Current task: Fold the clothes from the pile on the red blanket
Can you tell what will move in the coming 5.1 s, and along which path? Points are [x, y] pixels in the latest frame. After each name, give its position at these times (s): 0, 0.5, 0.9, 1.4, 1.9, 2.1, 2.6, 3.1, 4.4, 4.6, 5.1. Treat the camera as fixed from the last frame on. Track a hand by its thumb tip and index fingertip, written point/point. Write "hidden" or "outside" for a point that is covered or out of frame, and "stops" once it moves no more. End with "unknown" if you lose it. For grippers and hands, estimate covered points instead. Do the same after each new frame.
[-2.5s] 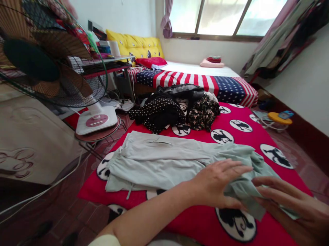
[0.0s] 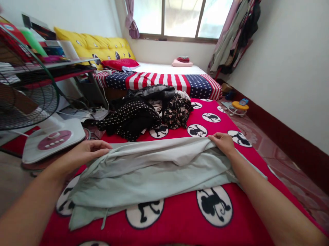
pale green trousers: [157, 172] [163, 171] [158, 168] [168, 169] [178, 165] [180, 166] [162, 170] [160, 168] [158, 164] stops
left hand: [114, 152]/[113, 151] [109, 169]/[108, 166] [102, 147]/[97, 146] [105, 152]/[103, 145] [85, 164]/[90, 168] [94, 160]/[97, 165] [104, 161]/[97, 165] unknown
right hand: [209, 136]/[211, 140] [209, 138]/[211, 141] [211, 136]/[213, 139] [181, 173]/[184, 174] [161, 175]/[158, 174] [157, 178]/[154, 174] [123, 197]/[129, 179] [216, 149]/[213, 146] [215, 139]/[215, 141] [219, 137]/[218, 138] [216, 150]/[213, 140]

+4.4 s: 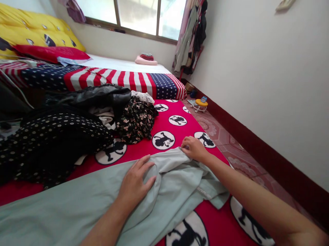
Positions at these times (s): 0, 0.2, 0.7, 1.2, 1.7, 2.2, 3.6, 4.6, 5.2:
pale green trousers: [111, 205] [110, 207] [106, 210] [108, 214] [100, 217] [102, 215] [92, 227] [103, 220] [99, 222]
left hand: [153, 175]/[155, 164] [153, 176]/[156, 163] [155, 177]/[155, 174] [160, 184]/[154, 192] unknown
right hand: [183, 147]/[183, 149] [187, 143]/[186, 145] [184, 163]/[180, 151] [198, 155]/[194, 160] [110, 224]/[131, 173] [133, 218]/[136, 191] [213, 171]/[214, 166] [195, 159]/[194, 152] [197, 140]/[198, 139]

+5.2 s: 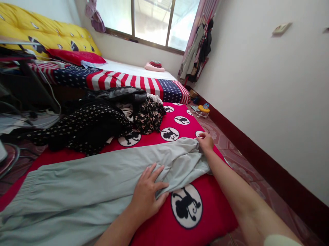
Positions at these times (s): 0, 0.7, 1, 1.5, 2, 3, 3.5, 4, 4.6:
pale green trousers: [121, 186] [123, 186] [140, 176] [144, 174] [140, 184] [172, 162] [179, 162] stops
left hand: [164, 192]/[170, 187] [166, 194]/[170, 186] [169, 195]/[167, 183] [28, 203]/[2, 194] unknown
right hand: [197, 136]/[199, 136] [197, 137]/[195, 136] [166, 153]/[165, 149] [157, 160]/[155, 157] [110, 197]/[107, 190] [176, 153]/[177, 143] [207, 150]/[211, 142] [188, 148]/[191, 141] [188, 148]/[191, 140]

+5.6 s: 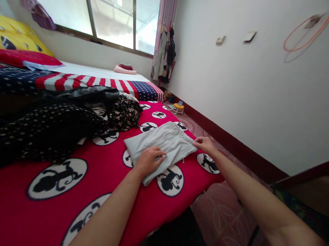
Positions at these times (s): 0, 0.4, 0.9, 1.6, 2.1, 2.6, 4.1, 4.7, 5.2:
pale green trousers: [160, 147] [160, 147] [158, 149] [172, 141] [166, 114] [161, 97] [157, 109] stops
left hand: [165, 157]/[168, 156] [151, 146]/[153, 143] [134, 138]/[125, 136] [137, 136]/[144, 133] [138, 137]/[145, 137] [143, 138]/[148, 138] [147, 146]/[152, 144] [149, 146]/[154, 145] [150, 147]/[155, 146]
right hand: [191, 142]/[194, 144] [187, 136]/[189, 135] [174, 136]/[173, 132] [173, 138]/[174, 136] unknown

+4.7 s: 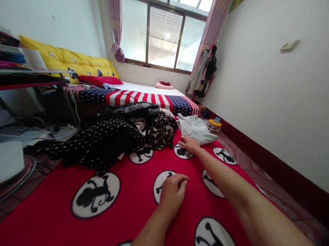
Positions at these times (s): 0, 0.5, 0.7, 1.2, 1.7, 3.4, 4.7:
black floral garment: [162, 131] [162, 131] [162, 131] [162, 131] [162, 131] [144, 200] [194, 166]
left hand: [185, 181]/[191, 180] [186, 182]/[192, 181] [186, 182]/[193, 181] [182, 178]/[187, 177] [174, 201]/[179, 187] [128, 166]/[131, 162] [133, 170]/[132, 157]
right hand: [179, 140]/[181, 137] [192, 132]/[195, 131] [187, 139]/[190, 135] [180, 150]/[183, 143] [183, 154]/[185, 148] [175, 170]/[163, 167] [226, 155]/[233, 151]

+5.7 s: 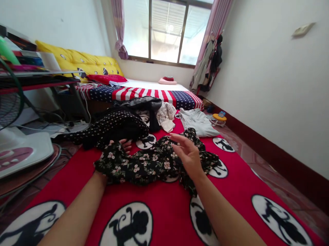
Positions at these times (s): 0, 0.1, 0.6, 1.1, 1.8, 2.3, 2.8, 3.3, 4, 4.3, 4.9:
black floral garment: [157, 163] [156, 163] [168, 164] [165, 183] [160, 182] [155, 185] [154, 177] [140, 158] [155, 158] [161, 160] [153, 168]
left hand: [115, 139]/[126, 141] [119, 139]/[128, 141] [144, 170]/[145, 164] [139, 155]/[147, 145] [110, 146]/[111, 142] [112, 144]/[102, 133] outside [91, 138]/[90, 141] [157, 186]/[161, 171] [140, 165]/[133, 146] [138, 169]/[134, 166]
right hand: [172, 149]/[171, 137] [179, 145]/[179, 138] [204, 137]/[201, 139] [164, 173]/[158, 164] [199, 140]/[196, 142] [186, 146]/[192, 138] [182, 153]/[187, 144] [190, 143]/[188, 143] [207, 140]/[203, 141] [214, 141]/[210, 144] [154, 200]/[150, 181]

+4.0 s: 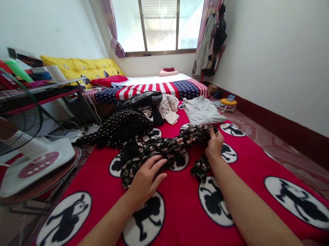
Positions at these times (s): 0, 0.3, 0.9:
black floral garment: [162, 150] [168, 152] [161, 159]
left hand: [164, 174]/[168, 161] [147, 157]/[139, 141] [144, 161]/[140, 158]
right hand: [211, 127]/[208, 129] [219, 127]/[216, 131] [163, 186]/[158, 171]

